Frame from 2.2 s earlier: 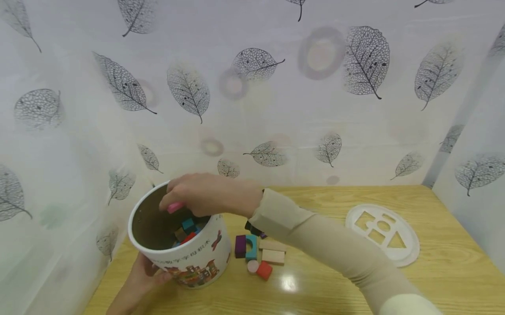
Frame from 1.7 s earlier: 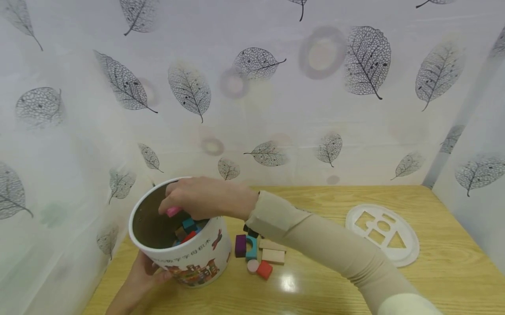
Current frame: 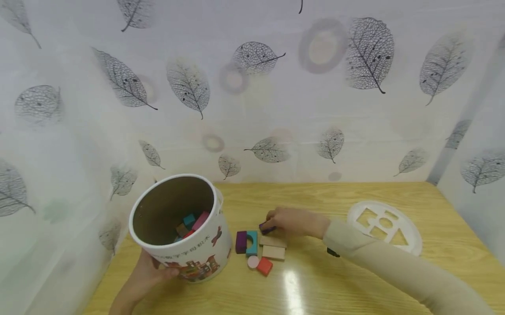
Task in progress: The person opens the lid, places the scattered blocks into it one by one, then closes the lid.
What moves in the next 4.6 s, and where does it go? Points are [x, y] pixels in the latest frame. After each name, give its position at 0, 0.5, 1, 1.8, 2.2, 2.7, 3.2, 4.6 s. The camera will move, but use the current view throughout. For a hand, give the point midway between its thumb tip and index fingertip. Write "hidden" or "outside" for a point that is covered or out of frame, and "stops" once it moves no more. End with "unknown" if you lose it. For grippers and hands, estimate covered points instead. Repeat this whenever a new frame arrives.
purple rectangular block: [267, 227] [289, 236] [293, 239] [289, 216] [287, 215] [275, 193] [263, 189] [176, 204]
right hand: [269, 231] [285, 237] [290, 239] [291, 217] [289, 214] [276, 193] [266, 189] [179, 206]

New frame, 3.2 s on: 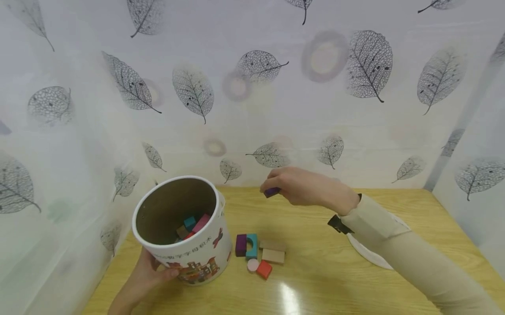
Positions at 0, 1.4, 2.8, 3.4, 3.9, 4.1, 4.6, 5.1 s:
purple rectangular block: [272, 192] [185, 205] hidden hidden hidden hidden hidden hidden
right hand: [268, 193] [183, 209] [179, 205] [258, 213] [253, 247] [250, 254] [258, 244] [258, 245]

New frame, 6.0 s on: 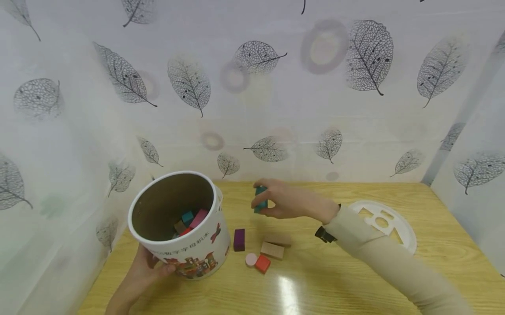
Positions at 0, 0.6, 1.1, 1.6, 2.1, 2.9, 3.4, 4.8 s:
teal arch block: [261, 199] [254, 182] [229, 172] [190, 191] [180, 201] [173, 237] stops
right hand: [256, 214] [248, 196] [222, 187] [185, 202] [173, 213] [174, 207] [244, 201] [281, 243]

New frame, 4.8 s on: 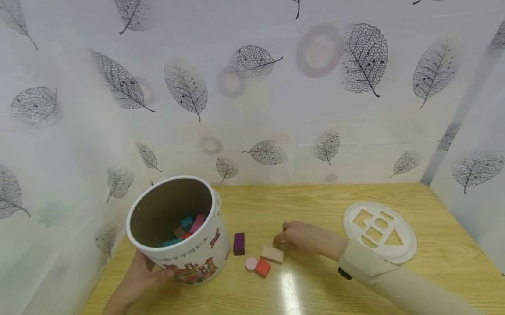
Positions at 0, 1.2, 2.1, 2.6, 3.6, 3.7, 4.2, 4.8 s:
plain wooden block: [280, 242] [280, 239] [276, 193] [253, 190] [176, 212] [173, 213] [167, 209] [190, 231]
right hand: [280, 247] [279, 238] [278, 193] [251, 194] [176, 218] [172, 219] [163, 217] [174, 198]

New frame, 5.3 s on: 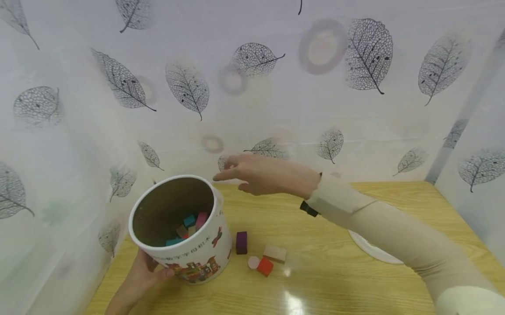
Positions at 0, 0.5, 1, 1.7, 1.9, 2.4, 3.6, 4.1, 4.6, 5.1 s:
plain wooden block: [275, 253] [275, 253] [273, 252] [284, 248] [286, 249] [286, 247] [285, 203] [281, 197] [244, 186] [197, 194]
right hand: [227, 188] [268, 226] [269, 254] [291, 258] [292, 259] [293, 257] [281, 208] [277, 200] [246, 194] [202, 202]

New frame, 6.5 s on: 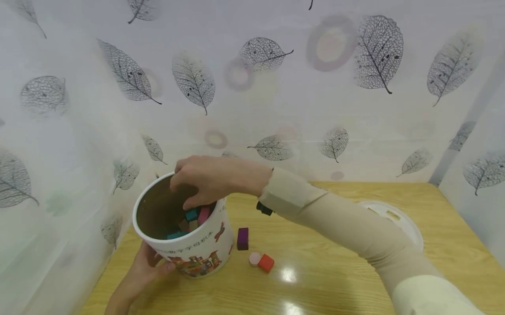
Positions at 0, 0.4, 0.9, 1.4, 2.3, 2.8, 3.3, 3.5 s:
red square block: [266, 262] [266, 262] [266, 262] [270, 260] [286, 261] [288, 260] [289, 215] [284, 187]
right hand: [179, 203] [218, 204] [266, 252] [271, 273] [285, 265] [287, 264] [288, 219] [279, 194]

